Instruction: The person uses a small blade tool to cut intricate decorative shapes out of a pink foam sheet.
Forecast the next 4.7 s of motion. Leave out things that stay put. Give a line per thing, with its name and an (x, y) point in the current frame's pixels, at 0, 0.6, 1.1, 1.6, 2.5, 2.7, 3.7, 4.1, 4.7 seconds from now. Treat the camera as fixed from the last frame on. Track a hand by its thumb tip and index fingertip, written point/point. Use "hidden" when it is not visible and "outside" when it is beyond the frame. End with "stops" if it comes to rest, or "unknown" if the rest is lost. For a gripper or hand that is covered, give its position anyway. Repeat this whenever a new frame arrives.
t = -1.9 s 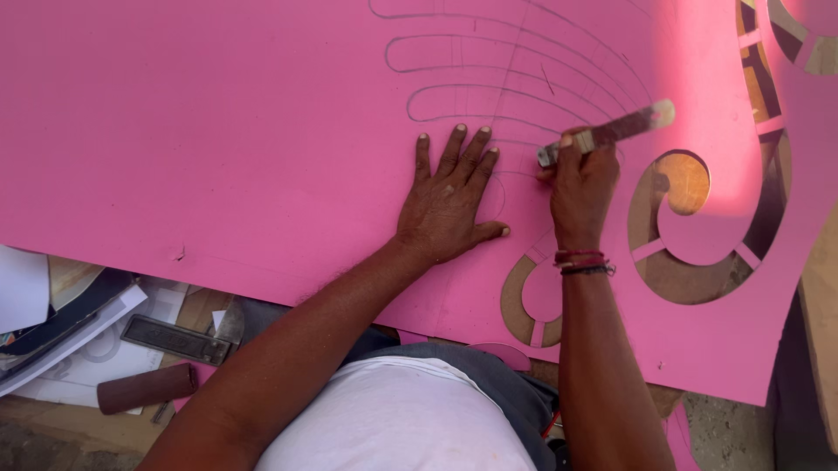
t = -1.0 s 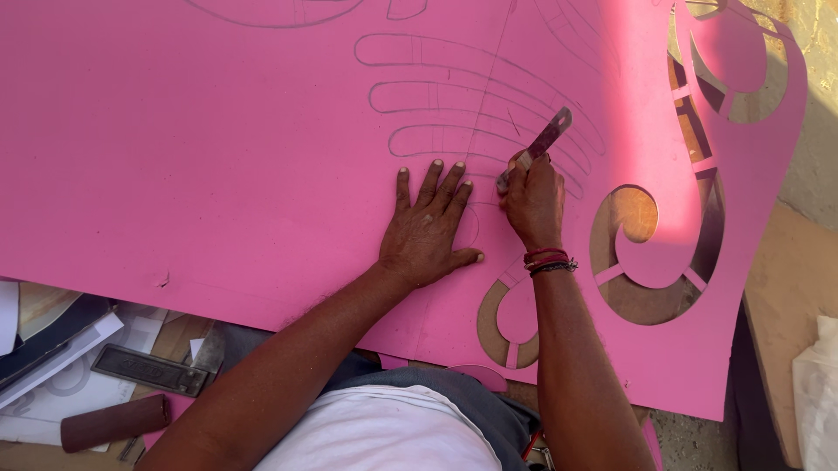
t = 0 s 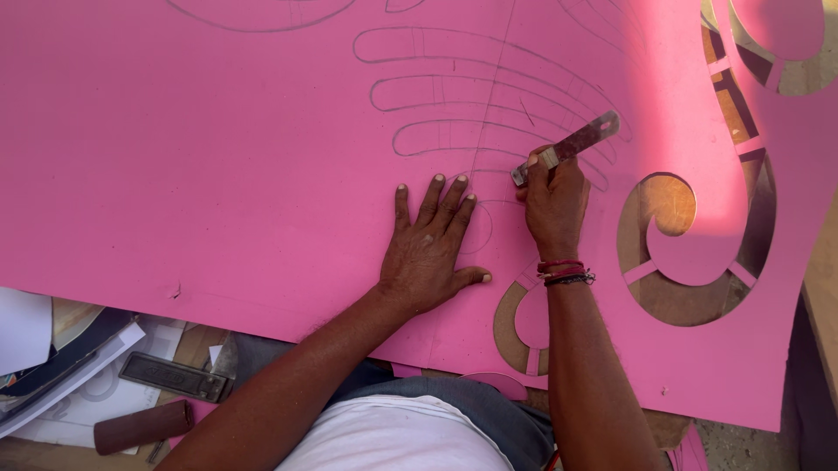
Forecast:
flat metal cutting blade: (566, 148) (545, 146) (633, 199) (575, 148) (560, 137) (554, 140) (679, 286) (754, 325) (768, 303)
left hand: (491, 281)/(467, 195) (486, 284)/(465, 200) (492, 235)/(468, 145) (496, 264)/(476, 186) (494, 269)/(477, 188) (494, 270)/(475, 190) (488, 260)/(473, 181) (489, 258)/(475, 187) (495, 295)/(512, 242)
right hand: (534, 154)/(533, 158) (528, 164)/(521, 170) (588, 188)/(582, 184) (544, 156)/(539, 158) (540, 155)/(535, 158) (537, 160)/(533, 163) (631, 262)/(642, 250) (709, 291)/(716, 287) (738, 282)/(725, 268)

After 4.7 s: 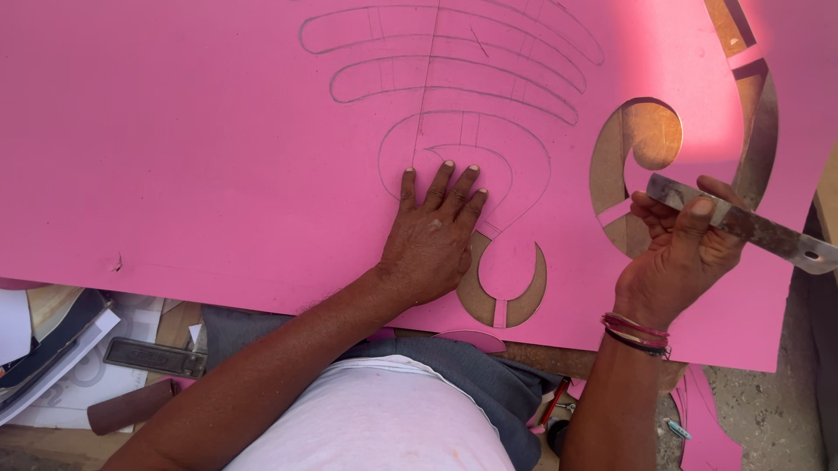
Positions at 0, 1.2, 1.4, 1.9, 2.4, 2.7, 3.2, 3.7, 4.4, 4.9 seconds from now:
flat metal cutting blade: (742, 224) (794, 218) (774, 215) (513, 86) (493, 91) (492, 91) (469, 85) (485, 87) (513, 99) (527, 102)
left hand: (464, 248)/(476, 191) (531, 234)/(539, 154) (536, 343)/(567, 274) (481, 264)/(487, 199) (476, 268)/(484, 202) (474, 268)/(484, 203) (481, 236)/(470, 172) (481, 232)/(464, 161) (484, 244)/(461, 160) (484, 244)/(461, 161)
right hand: (709, 204)/(699, 192) (771, 188)/(760, 178) (731, 193)/(727, 178) (492, 98)/(483, 97) (477, 103)/(469, 102) (475, 104)/(469, 103) (463, 101)/(459, 101) (472, 105)/(478, 109) (499, 113)/(495, 109) (517, 118)/(505, 117)

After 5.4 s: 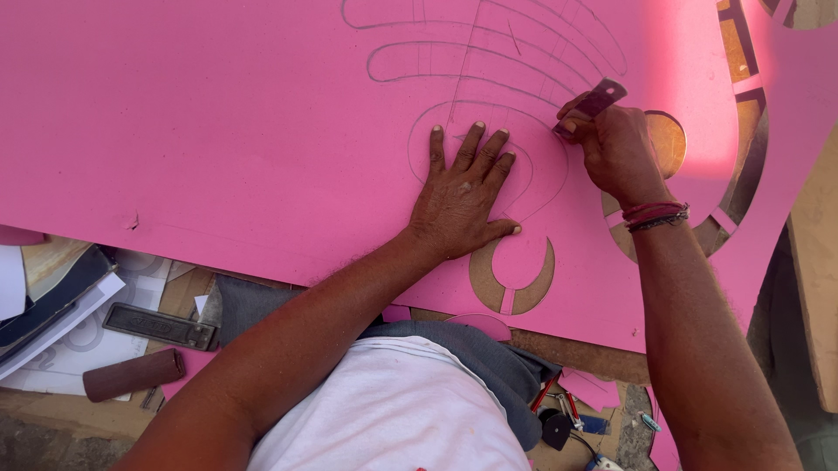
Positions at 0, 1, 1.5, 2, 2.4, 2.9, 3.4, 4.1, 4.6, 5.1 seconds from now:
flat metal cutting blade: (589, 107) (605, 122) (610, 128) (616, 135) (623, 138) (631, 150) (632, 160) (630, 180) (622, 193) (612, 204)
left hand: (520, 232)/(506, 150) (521, 231)/(508, 151) (519, 231)/(506, 151) (521, 228)/(507, 150) (521, 228)/(509, 150) (524, 230)/(510, 150) (523, 228)/(511, 148) (524, 225)/(511, 149) (512, 196)/(512, 149) (511, 196)/(512, 146)
right hand: (569, 117)/(562, 120) (580, 128)/(574, 140) (581, 133)/(577, 134) (586, 138)/(582, 141) (594, 143)/(587, 142) (601, 152)/(593, 152) (600, 160)/(591, 161) (596, 178)/(589, 177) (588, 188)/(581, 189) (576, 196)/(569, 197)

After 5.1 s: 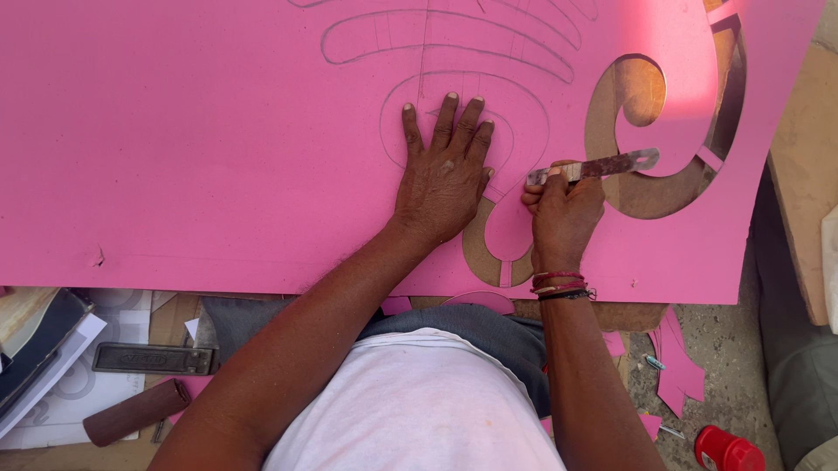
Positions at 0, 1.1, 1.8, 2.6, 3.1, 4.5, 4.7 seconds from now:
flat metal cutting blade: (593, 169) (571, 191) (545, 191) (670, 147) (546, 24) (497, 33) (493, 35)
left hand: (489, 174)/(482, 123) (491, 174)/(488, 124) (490, 173)/(485, 126) (494, 208)/(481, 133) (500, 206)/(484, 131) (502, 189)/(482, 122) (503, 189)/(483, 122)
right hand: (556, 166)/(548, 168) (535, 192)/(527, 195) (523, 190)/(520, 185) (632, 130)/(624, 122) (520, 39)/(513, 41) (492, 57)/(500, 62) (490, 60)/(513, 65)

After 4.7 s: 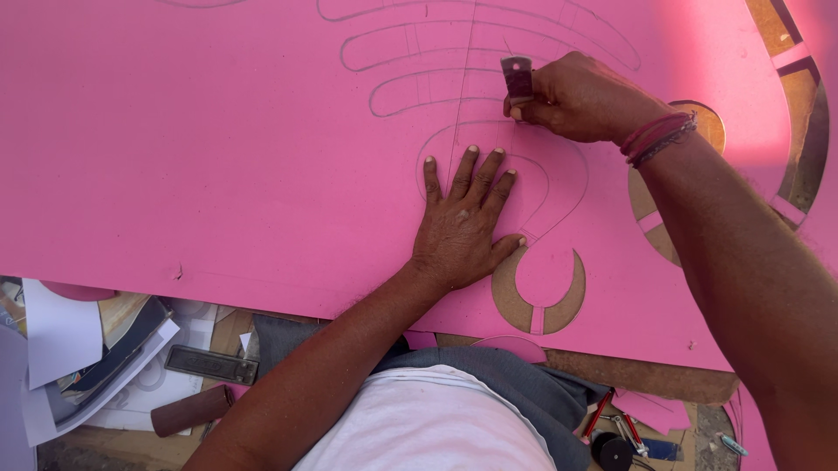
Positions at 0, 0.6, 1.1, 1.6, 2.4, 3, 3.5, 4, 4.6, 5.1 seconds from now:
flat metal cutting blade: (519, 88) (512, 88) (534, 89) (556, 93) (585, 104) (605, 114) (630, 115) (615, 106) (626, 123) (638, 142)
right hand: (514, 112)/(540, 115) (514, 110)/(517, 108) (528, 112)/(535, 113) (553, 116)/(560, 119) (575, 124)/(572, 132) (585, 140)/(596, 157) (600, 134)/(592, 137) (593, 138)/(598, 145) (601, 150)/(607, 167) (607, 160)/(599, 168)

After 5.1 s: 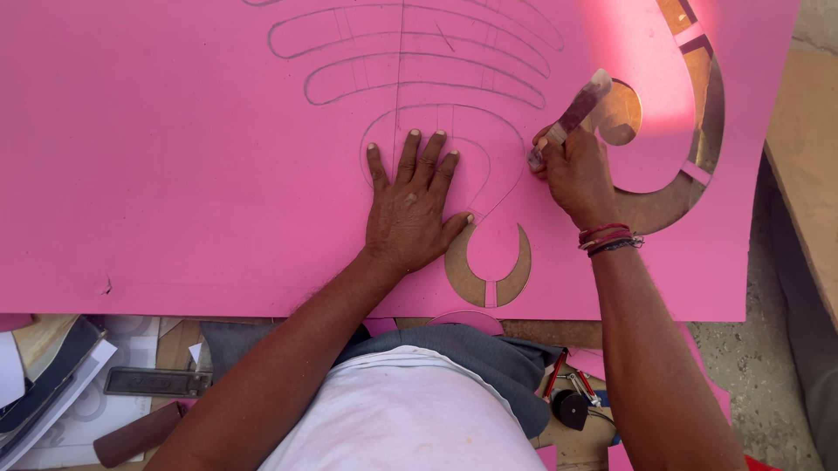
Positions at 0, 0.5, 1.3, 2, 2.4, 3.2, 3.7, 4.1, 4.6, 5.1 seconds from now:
flat metal cutting blade: (571, 119) (571, 143) (545, 192) (558, 217) (570, 256) (574, 282) (570, 274) (576, 264) (491, 108) (478, 116)
left hand: (470, 220)/(449, 155) (469, 219)/(446, 152) (465, 219)/(442, 153) (467, 220)/(446, 152) (469, 224)/(447, 158) (452, 198)/(441, 148) (451, 206)/(442, 156) (449, 205)/(441, 152) (449, 201)/(421, 138) (451, 202)/(422, 138)
right hand: (546, 137)/(539, 146) (541, 156)/(535, 162) (511, 196)/(501, 204) (519, 208)/(507, 210) (533, 240)/(523, 233) (535, 265)/(528, 254) (530, 261)/(527, 251) (540, 251)/(532, 240) (467, 120)/(460, 119) (458, 125)/(452, 124)

